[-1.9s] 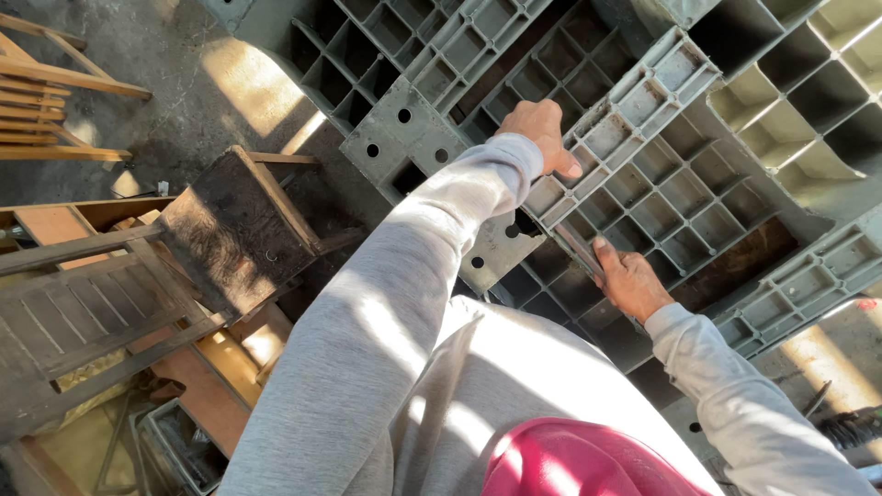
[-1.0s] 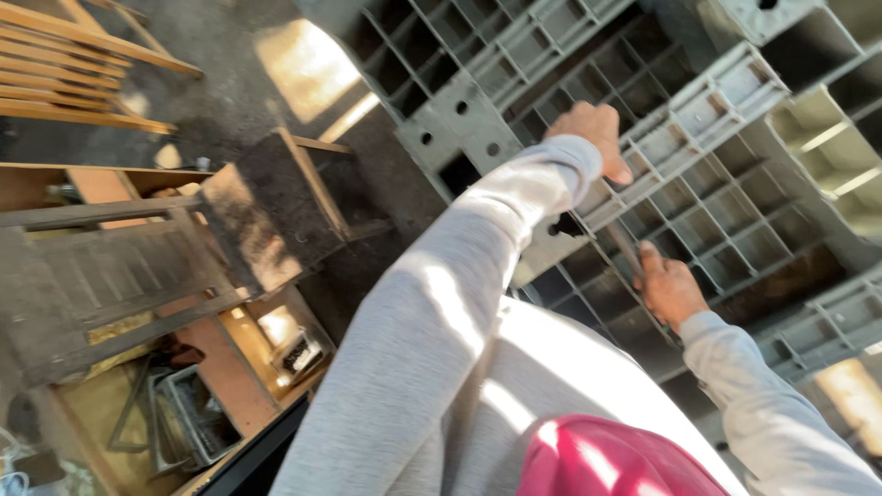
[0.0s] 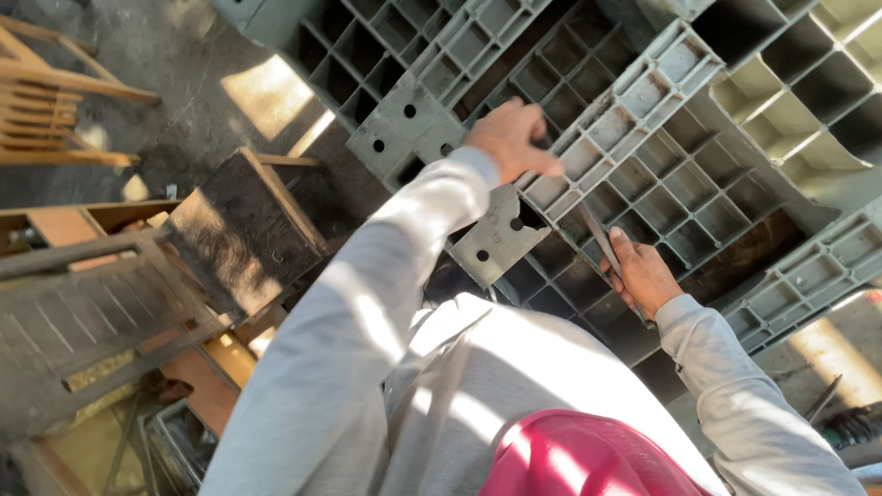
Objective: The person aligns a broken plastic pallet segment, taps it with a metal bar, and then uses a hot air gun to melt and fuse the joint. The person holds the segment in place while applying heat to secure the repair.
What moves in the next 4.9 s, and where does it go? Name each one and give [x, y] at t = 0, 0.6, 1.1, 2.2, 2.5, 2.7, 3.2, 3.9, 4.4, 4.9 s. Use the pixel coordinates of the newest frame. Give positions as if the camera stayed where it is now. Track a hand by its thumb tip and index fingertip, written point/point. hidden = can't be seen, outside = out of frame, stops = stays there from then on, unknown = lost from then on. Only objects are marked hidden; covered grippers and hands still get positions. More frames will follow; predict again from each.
long flat metal bar: [608, 251] [603, 282] [526, 314] [576, 200] [592, 89] [590, 75] [580, 95] [570, 87] [587, 104] [615, 112]
light gray ribbed plastic pallet segment: [622, 121] [628, 120] [607, 133] [621, 117] [613, 113] [622, 113] [635, 113] [620, 104] [609, 107] [609, 111]
left hand: [557, 172]/[535, 136] [527, 186]/[515, 175] [513, 190]/[508, 184] [539, 166]/[526, 161] [542, 143]/[533, 152] [544, 142]/[533, 149] [534, 131]/[551, 132] [539, 119]/[533, 135] [539, 129]/[534, 137] [542, 136]/[536, 143]
right hand: [616, 229]/[606, 273] [605, 309]/[590, 315] [490, 379]/[518, 353] [524, 276]/[564, 256] [529, 155]/[591, 131] [516, 149]/[580, 123] [521, 136]/[589, 120] [515, 129]/[580, 106] [537, 135]/[556, 152] [575, 140]/[601, 145]

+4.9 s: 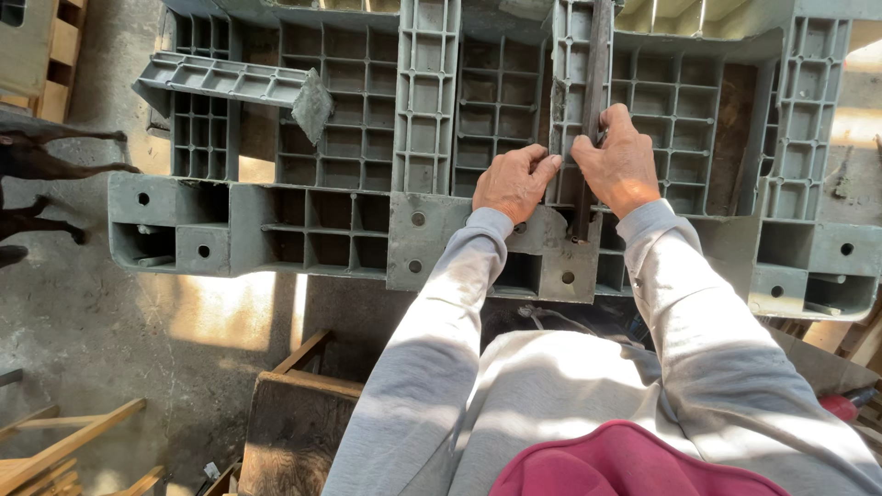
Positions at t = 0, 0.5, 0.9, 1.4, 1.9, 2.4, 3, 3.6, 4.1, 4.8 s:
long flat metal bar: [595, 99] [586, 96] [587, 105] [577, 100] [575, 108] [578, 104] [686, 327] [729, 241] outside [810, 209]
soldering iron heat tool with green collar: hidden hidden hidden hidden hidden hidden hidden outside outside [840, 147]
light gray ribbed plastic pallet segment: [579, 102] [581, 104] [582, 108] [584, 100] [582, 108] [584, 107] [621, 74] stops
left hand: [560, 156]/[548, 165] [556, 157]/[548, 171] [551, 162]/[547, 170] [548, 164]/[542, 181] [549, 174]/[546, 182] [551, 168]/[548, 175] [605, 220]/[606, 232] [809, 319]/[792, 298] outside [877, 307]/[870, 295]
right hand: [583, 139]/[601, 128] [574, 132]/[602, 86] [578, 125]/[611, 67] [568, 135]/[598, 78] [567, 138]/[598, 81] [574, 128]/[603, 76] [682, 346]/[688, 324] [724, 331]/[733, 300] outside [871, 169]/outside

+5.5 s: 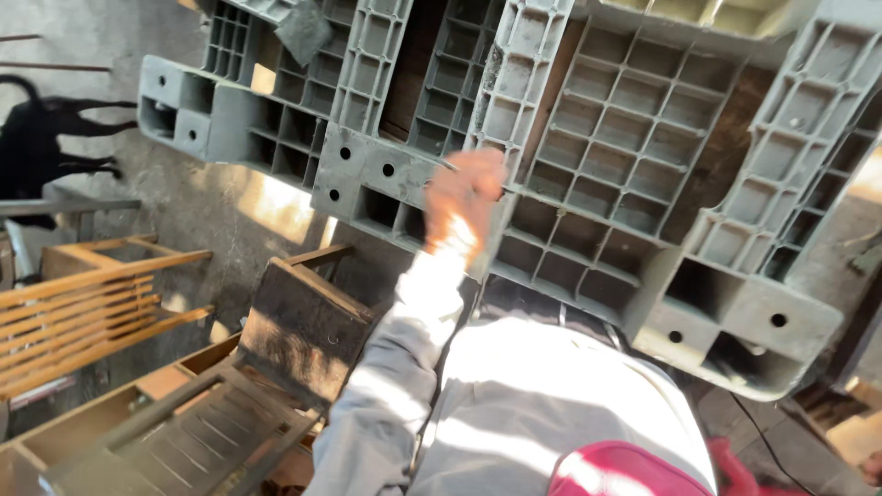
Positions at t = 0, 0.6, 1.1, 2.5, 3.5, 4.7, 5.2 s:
soldering iron heat tool with green collar: [719, 296] [557, 358] [526, 319] [584, 282] [597, 278] [602, 293] [543, 305]
light gray ribbed plastic pallet segment: [518, 76] [487, 100] [490, 95] [505, 86] [505, 87] [511, 79] [506, 93]
left hand: [506, 174]/[509, 168] [459, 140]/[445, 151] [466, 141]/[453, 152] [484, 144]/[468, 152] [488, 145]/[466, 156] [491, 148]/[478, 160] [488, 147]/[468, 159]

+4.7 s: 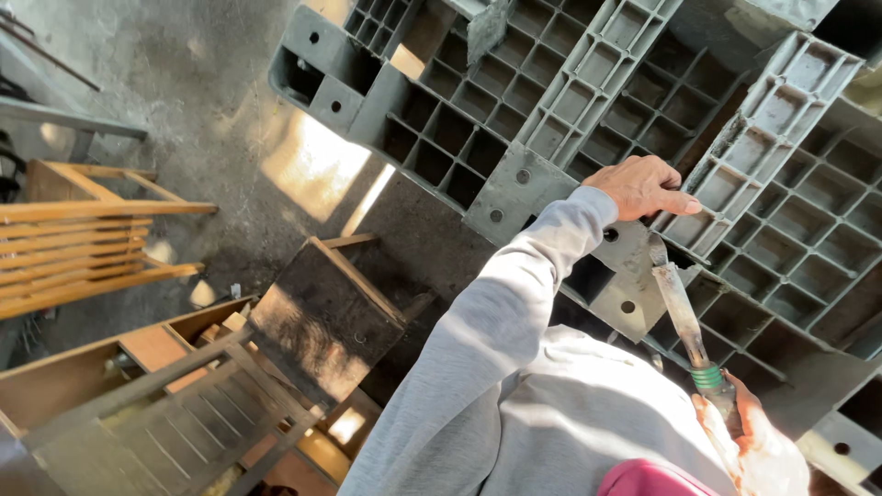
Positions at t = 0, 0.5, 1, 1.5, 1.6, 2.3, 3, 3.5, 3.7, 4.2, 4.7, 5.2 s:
soldering iron heat tool with green collar: [701, 364] [687, 368] [680, 359] [698, 356] [698, 352] [718, 351] [728, 381] [733, 371] [752, 364] [779, 347] [790, 347] [794, 344]
light gray ribbed plastic pallet segment: [755, 145] [754, 157] [745, 153] [761, 130] [759, 132] [773, 133] [766, 159] stops
left hand: [701, 207]/[661, 212] [703, 206]/[657, 209] [698, 201]/[656, 205] [694, 196]/[647, 203] [693, 196]/[647, 202] [693, 196]/[657, 203] [693, 204]/[640, 201] [694, 207]/[643, 204] [696, 207]/[649, 207] [703, 211]/[650, 212] stops
right hand: [697, 400]/[709, 362] [678, 404]/[708, 385] [674, 397]/[707, 373] [692, 391]/[726, 365] [698, 389]/[727, 360] [720, 390]/[744, 352] [730, 429]/[754, 391] [739, 418]/[764, 379] [757, 411]/[786, 370] [805, 398]/[827, 349] [822, 399]/[842, 350] [832, 403]/[841, 349]

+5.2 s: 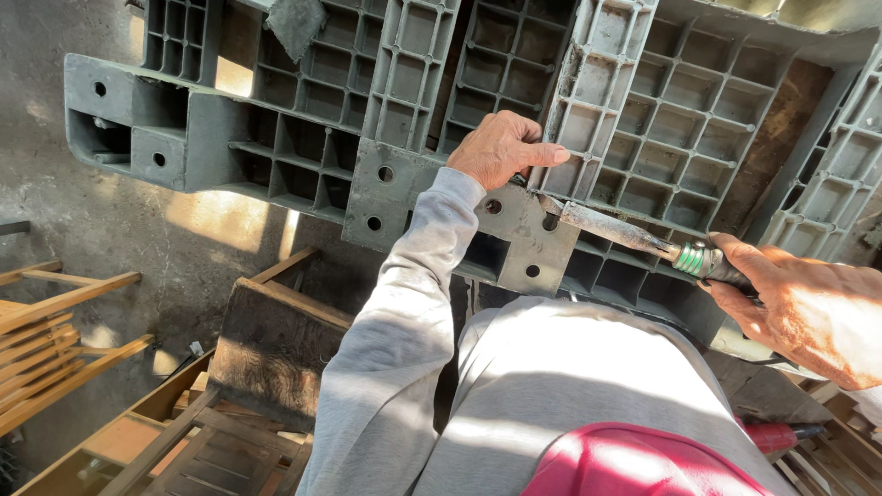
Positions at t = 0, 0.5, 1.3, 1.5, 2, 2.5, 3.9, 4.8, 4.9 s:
soldering iron heat tool with green collar: [678, 255] [676, 255] [677, 254] [672, 258] [672, 287] [670, 276] [638, 297] [616, 305] [618, 302]
left hand: [568, 156]/[525, 169] [566, 157]/[524, 171] [568, 157]/[529, 172] [568, 159]/[524, 173] [567, 152]/[523, 167] [572, 153]/[530, 168] [715, 353]/[729, 336] [666, 358]/[675, 370] [673, 357]/[682, 372]
right hand: [718, 301]/[716, 247] [717, 299]/[716, 247] [714, 292]/[717, 239] [708, 301]/[714, 249] [698, 333]/[717, 278] [699, 321]/[712, 269] [747, 369]/[706, 345] [667, 269]/[662, 259] [666, 269]/[662, 260]

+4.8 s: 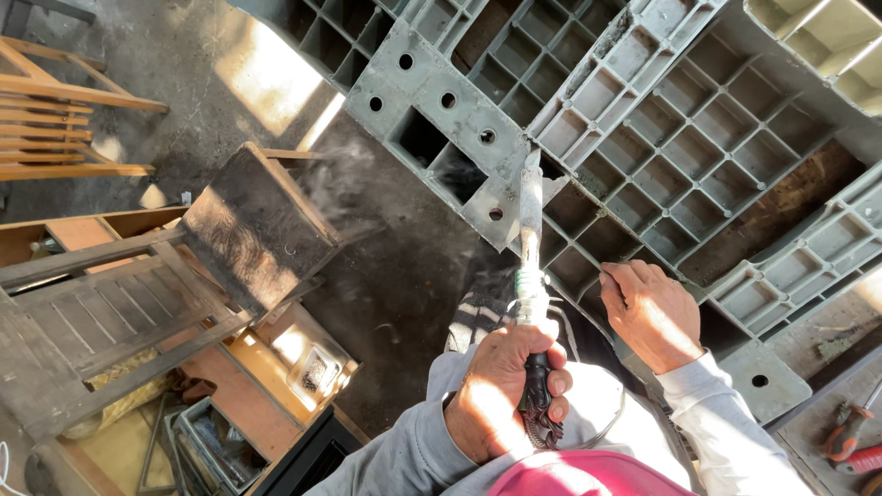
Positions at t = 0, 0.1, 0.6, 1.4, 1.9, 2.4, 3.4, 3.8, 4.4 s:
soldering iron heat tool with green collar: [531, 267] [533, 266] [550, 263] [560, 259] [560, 259] [560, 259] [406, 214] [366, 141] [388, 108]
left hand: [547, 333]/[550, 349] [554, 335]/[555, 353] [585, 327]/[584, 348] [602, 321]/[607, 340] [603, 317]/[611, 332] [605, 318]/[608, 334] [376, 276]/[375, 258] [316, 157]/[332, 140] [323, 122]/[336, 109]
right hand: [605, 281]/[607, 271] [604, 281]/[606, 272] [605, 282]/[607, 274] [606, 282]/[607, 275] [605, 283]/[606, 274] [604, 283]/[606, 274] [607, 283]/[609, 271] [617, 254]/[622, 246] [582, 236]/[614, 226]

